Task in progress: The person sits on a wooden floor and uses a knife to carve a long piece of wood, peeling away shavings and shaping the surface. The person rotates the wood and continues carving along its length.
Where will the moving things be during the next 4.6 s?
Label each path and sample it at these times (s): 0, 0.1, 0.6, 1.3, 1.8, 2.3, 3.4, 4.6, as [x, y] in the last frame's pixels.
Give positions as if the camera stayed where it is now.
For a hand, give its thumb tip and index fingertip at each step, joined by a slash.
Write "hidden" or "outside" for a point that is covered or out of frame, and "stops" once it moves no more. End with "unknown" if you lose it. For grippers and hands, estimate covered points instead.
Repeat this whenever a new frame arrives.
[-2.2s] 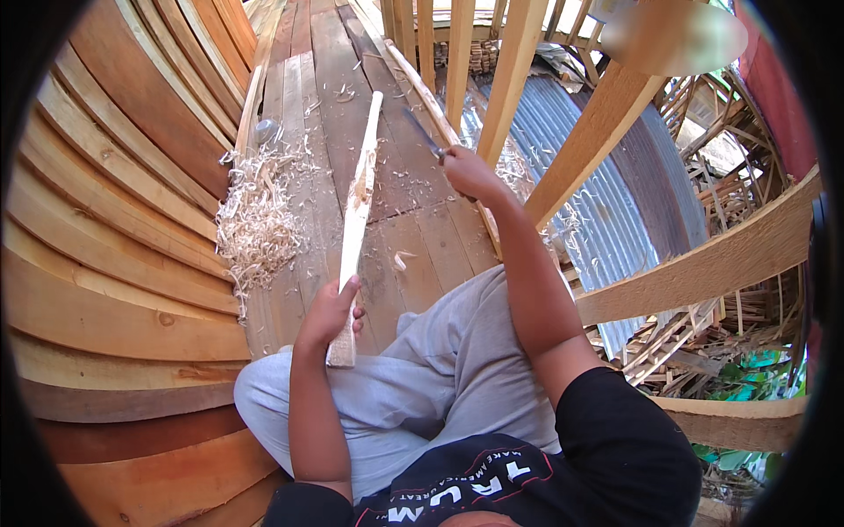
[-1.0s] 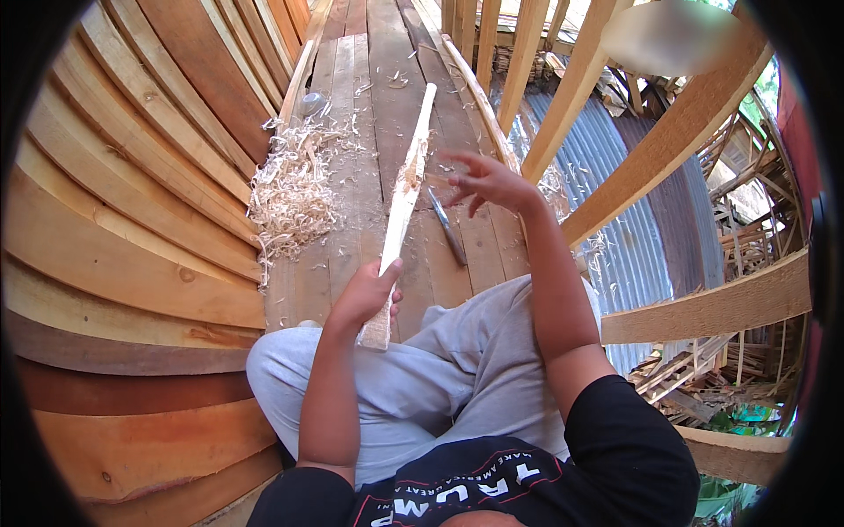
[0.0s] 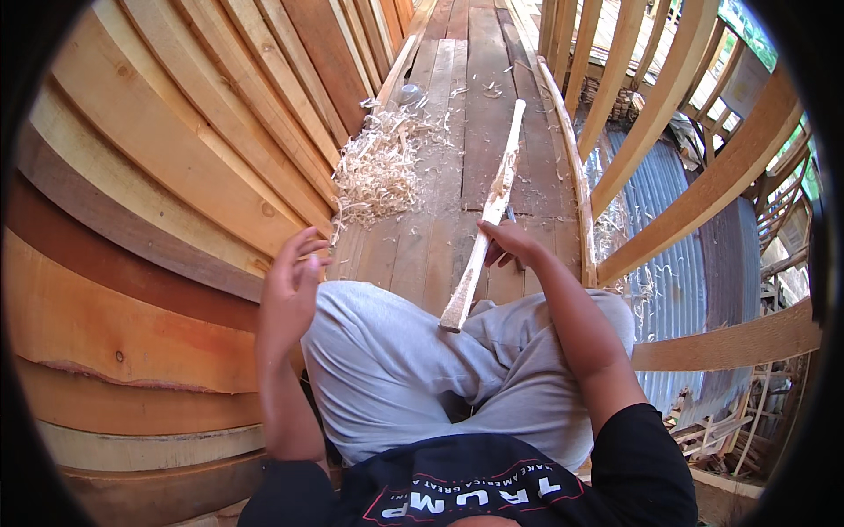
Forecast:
long pale carved wooden stick: [498, 198] [492, 202] [494, 207] [501, 206] [503, 205] [506, 206] [495, 170] [461, 154]
left hand: [317, 259]/[319, 234] [270, 291]/[271, 271] [317, 413]/[301, 397] [324, 424]/[295, 403] [321, 427]/[295, 409] [329, 435]/[307, 411] [474, 222]/[480, 232] [421, 181]/[449, 184]
right hand: [481, 219]/[486, 247] [478, 221]/[485, 249] [486, 216]/[494, 241] [493, 215]/[500, 237] [497, 217]/[505, 236] [500, 221]/[505, 240] [507, 240]/[531, 244] [534, 242]/[534, 239]

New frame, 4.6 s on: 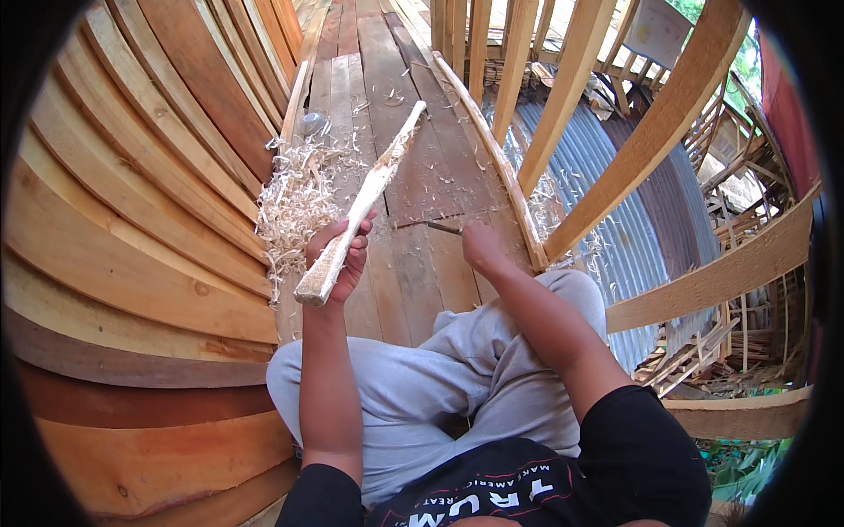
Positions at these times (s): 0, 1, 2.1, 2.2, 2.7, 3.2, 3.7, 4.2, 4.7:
long pale carved wooden stick: [377, 179] [363, 170] [362, 171] [365, 170] [364, 170] [359, 174] [357, 172] [356, 173] [363, 156]
carving knife: [454, 231] [466, 194] [436, 265] [470, 240] [495, 224] [456, 250] [421, 258] [427, 209] [441, 179]
left hand: [344, 219]/[373, 213] [326, 210]/[361, 206] [324, 208]/[360, 203] [323, 210]/[359, 205] [323, 210]/[359, 206] [320, 210]/[358, 207] [319, 213]/[357, 208] [314, 214]/[352, 208] [313, 207]/[334, 187]
right hand: [472, 240]/[471, 237] [470, 216]/[474, 219] [462, 270]/[465, 269] [477, 261]/[480, 263] [494, 255]/[497, 257] [480, 265]/[480, 260] [436, 248]/[441, 243] [443, 218]/[449, 212] [440, 194]/[447, 208]

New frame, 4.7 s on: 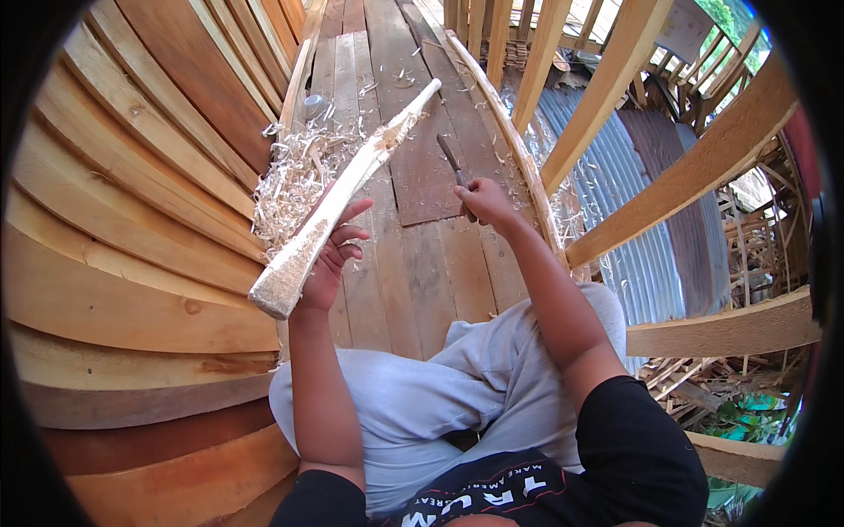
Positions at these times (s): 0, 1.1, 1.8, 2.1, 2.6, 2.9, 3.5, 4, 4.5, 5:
long pale carved wooden stick: [372, 153] [255, 271] [282, 121] [327, 67] [380, 81] [329, 105] [279, 222] [277, 235] [287, 228] [293, 230]
carving knife: [458, 173] [470, 172] [429, 170] [427, 170] [435, 176] [391, 163] [413, 168] [400, 190] [403, 176] [379, 180]
right hand: [457, 190]/[464, 205] [465, 187]/[470, 206] [437, 192]/[442, 185] [440, 183]/[438, 197] [448, 181]/[441, 199] [427, 172]/[422, 191] [425, 182]/[424, 203] [417, 193]/[422, 224] [424, 179]/[413, 205] [406, 184]/[412, 220]

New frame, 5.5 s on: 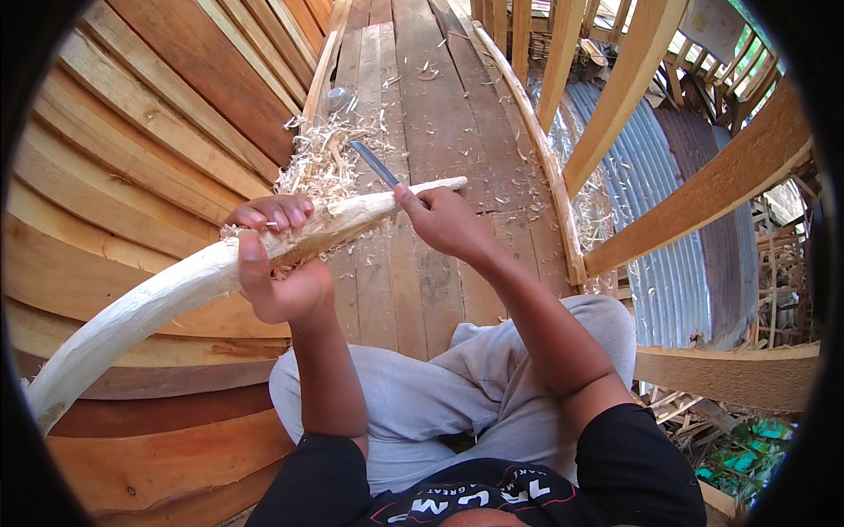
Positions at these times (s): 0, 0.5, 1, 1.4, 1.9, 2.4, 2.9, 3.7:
long pale carved wooden stick: [277, 240] [251, 246] [227, 260] [246, 270] [254, 257] [252, 279] [257, 270] [252, 266]
carving knife: [389, 178] [456, 141] [646, 139] [633, 170] [487, 178] [371, 223] [411, 221] [381, 216]
left hand: [242, 244]/[255, 224] [206, 256]/[219, 232] [154, 273]/[172, 252] [179, 268]/[200, 247] [195, 249]/[219, 227] [211, 280]/[233, 246] [206, 280]/[232, 250] [189, 262]/[217, 248]
right hand: [398, 190]/[420, 227] [458, 148]/[481, 188] [639, 139]/[609, 156] [624, 156]/[610, 162] [486, 179]/[482, 191] [415, 218]/[419, 242] [425, 223]/[426, 241] [418, 219]/[424, 240]

